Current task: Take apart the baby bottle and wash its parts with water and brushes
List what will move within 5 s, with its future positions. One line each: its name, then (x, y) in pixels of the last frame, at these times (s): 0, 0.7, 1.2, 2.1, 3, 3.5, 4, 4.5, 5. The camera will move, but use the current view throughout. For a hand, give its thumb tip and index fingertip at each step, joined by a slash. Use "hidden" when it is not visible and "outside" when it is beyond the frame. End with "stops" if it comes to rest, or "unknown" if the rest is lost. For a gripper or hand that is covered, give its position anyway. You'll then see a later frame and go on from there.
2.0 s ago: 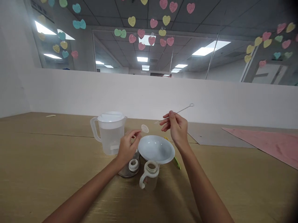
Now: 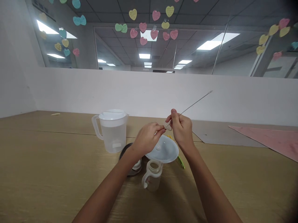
thin wire straw brush: (190, 107) (176, 119) (174, 126) (171, 119) (192, 114) (192, 118) (192, 120) (160, 144) (162, 148)
clear silicone nipple with straw: (167, 126) (167, 129) (167, 130) (163, 123) (168, 121) (168, 122) (162, 133) (148, 132) (144, 140)
left hand: (164, 129)/(165, 136) (166, 131)/(167, 136) (167, 132)/(168, 137) (162, 125)/(165, 128) (165, 123)/(167, 126) (161, 125)/(163, 127) (156, 133)/(157, 136) (146, 132)/(145, 137) (138, 142)/(137, 147)
right hand: (173, 109)/(168, 122) (182, 108)/(178, 123) (185, 109)/(185, 127) (166, 116)/(166, 122) (214, 103)/(206, 112) unknown

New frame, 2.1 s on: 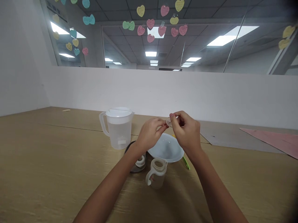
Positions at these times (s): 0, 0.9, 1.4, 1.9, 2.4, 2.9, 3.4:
thin wire straw brush: (178, 119) (201, 114) (201, 118) (200, 121) (164, 143) (166, 147) (169, 148)
clear silicone nipple with straw: (169, 122) (175, 121) (174, 122) (167, 132) (153, 131) (149, 139) (138, 148)
left hand: (168, 125)/(170, 128) (171, 122)/(173, 125) (167, 125)/(168, 127) (161, 132)/(162, 135) (151, 131)/(150, 135) (143, 140)/(142, 145) (133, 151)/(132, 154)
right hand: (172, 115)/(172, 121) (227, 103)/(216, 112) unknown

